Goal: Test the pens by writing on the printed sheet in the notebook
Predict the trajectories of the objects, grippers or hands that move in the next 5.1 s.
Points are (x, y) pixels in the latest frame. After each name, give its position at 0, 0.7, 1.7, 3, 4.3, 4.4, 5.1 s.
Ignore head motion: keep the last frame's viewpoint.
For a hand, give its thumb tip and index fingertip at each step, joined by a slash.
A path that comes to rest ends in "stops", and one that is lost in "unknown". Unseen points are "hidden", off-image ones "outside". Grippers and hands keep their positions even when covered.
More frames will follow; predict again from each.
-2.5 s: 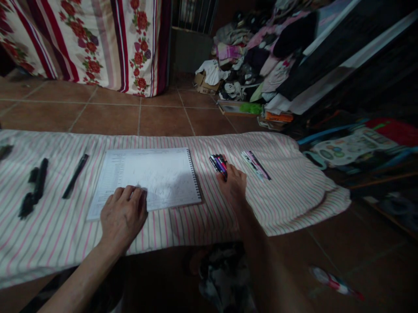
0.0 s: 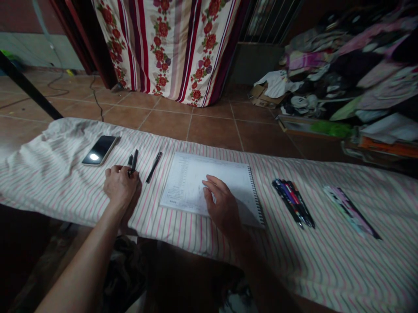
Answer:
black retractable pen (barrel): (134, 163) (138, 164) (186, 165) (189, 178) (204, 190) (199, 186) (189, 174)
left hand: (135, 171)/(133, 171) (139, 172)/(134, 165) (168, 164)/(172, 165) (184, 171)/(183, 164) (206, 185)/(209, 190) (201, 181)/(204, 184) (190, 174)/(190, 171)
right hand: (206, 188)/(202, 183) (209, 187)/(204, 182) (213, 185)/(207, 180) (199, 194)/(194, 185) (219, 182)/(212, 179) (217, 183)/(211, 180) (204, 190)/(201, 185)

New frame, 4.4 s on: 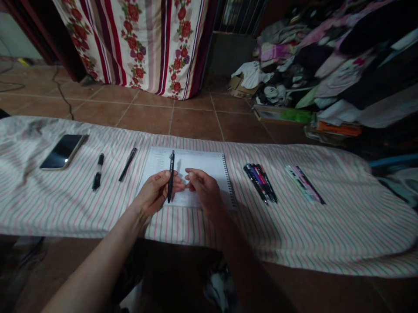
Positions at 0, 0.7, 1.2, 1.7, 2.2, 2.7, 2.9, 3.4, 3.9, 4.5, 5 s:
black retractable pen (barrel): (171, 177) (160, 167) (173, 172) (178, 180) (176, 179) (180, 182) stops
left hand: (174, 173)/(177, 175) (162, 167)/(161, 164) (164, 179)/(175, 170) (178, 187)/(180, 186) (174, 188)/(177, 181) (177, 191)/(180, 182) (177, 190)/(181, 183) (178, 189)/(182, 184) (179, 190)/(183, 186) (178, 189)/(181, 187) (178, 190)/(181, 190)
right hand: (189, 173)/(185, 171) (176, 182)/(175, 177) (196, 170)/(194, 167) (189, 176)/(187, 170) (188, 172)/(186, 169) (192, 171)/(190, 170) (193, 171)/(189, 169) (189, 171)/(188, 172) (188, 173)/(191, 170) (187, 176)/(196, 163) (190, 175)/(196, 163)

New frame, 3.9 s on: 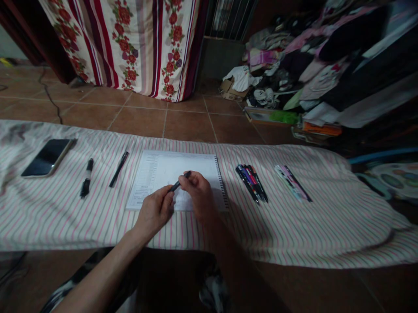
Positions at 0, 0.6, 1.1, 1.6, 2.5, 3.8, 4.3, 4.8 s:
black retractable pen (barrel): (174, 187) (173, 186) (173, 188) (172, 191) (168, 195) (167, 192) stops
black pen tip section: hidden hidden hidden (189, 175) (200, 173) (211, 181) stops
right hand: (180, 176)/(184, 173) (179, 179)/(188, 165) (183, 178)/(189, 165) (189, 174)/(193, 165) (201, 168)/(200, 164) (209, 178)/(210, 174) (209, 182)/(211, 178) (211, 179)/(210, 177)

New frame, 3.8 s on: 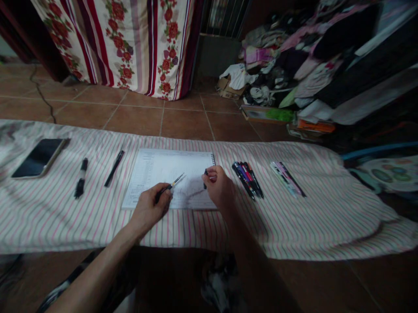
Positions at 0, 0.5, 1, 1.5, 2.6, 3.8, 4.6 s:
thin pen ink refill: (177, 180) (178, 179) (178, 180) (179, 179) (186, 178) (193, 175) (191, 172)
left hand: (170, 191)/(172, 190) (171, 192)/(172, 190) (171, 190)/(172, 190) (171, 190)/(172, 189) (173, 192)/(175, 189) (166, 191)/(169, 187) (160, 189)/(167, 181)
right hand: (205, 175)/(207, 171) (206, 179)/(207, 176) (207, 177)/(207, 175) (207, 173)/(204, 173) (183, 174)/(181, 179) (197, 167)/(194, 163) (197, 167)/(192, 168)

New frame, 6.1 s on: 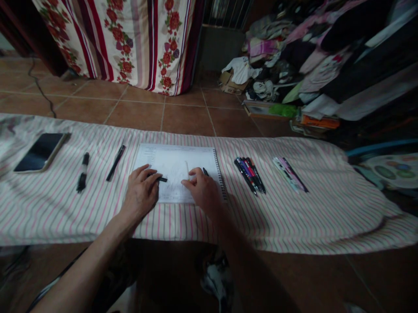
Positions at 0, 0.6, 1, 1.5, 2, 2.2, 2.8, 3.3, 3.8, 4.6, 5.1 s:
thin pen ink refill: (188, 172) (181, 176) (178, 184) (178, 184) (169, 181) (167, 181) (183, 171) (194, 167) (197, 167) (189, 171) (185, 178)
right hand: (184, 182)/(189, 175) (185, 179)/(188, 176) (212, 173)/(212, 174) (203, 174)/(205, 176) (169, 188)/(173, 186) (173, 188)/(173, 189) (182, 173)/(183, 170) (192, 165)/(190, 165) (195, 164)/(192, 165) (191, 178)/(180, 174) (193, 179)/(179, 175)

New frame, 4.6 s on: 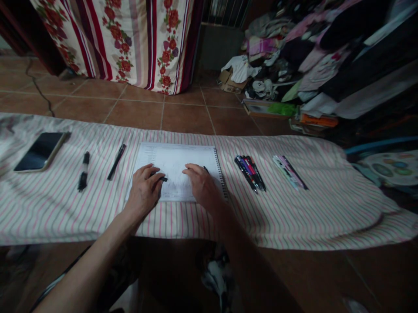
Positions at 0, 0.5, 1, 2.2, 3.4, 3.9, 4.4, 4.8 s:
black retractable pen (barrel): (163, 178) (162, 179) (162, 174) (166, 176) (168, 176) (170, 176) stops
thin pen ink refill: (190, 169) (187, 175) (189, 176) (187, 174) (192, 169) (207, 158) (206, 160) (199, 161)
left hand: (160, 181)/(165, 176) (160, 180)/(165, 176) (160, 177)/(165, 174) (165, 180)/(167, 177) (168, 178)/(170, 176) (174, 178)/(173, 176) (176, 179)/(176, 177) (177, 179)/(177, 176)
right hand: (192, 177)/(181, 173) (194, 177)/(180, 173) (192, 174)/(184, 171) (184, 179)/(188, 179) (187, 172)/(187, 177) (196, 158)/(197, 160) (190, 161)/(192, 165) (184, 167)/(186, 169)

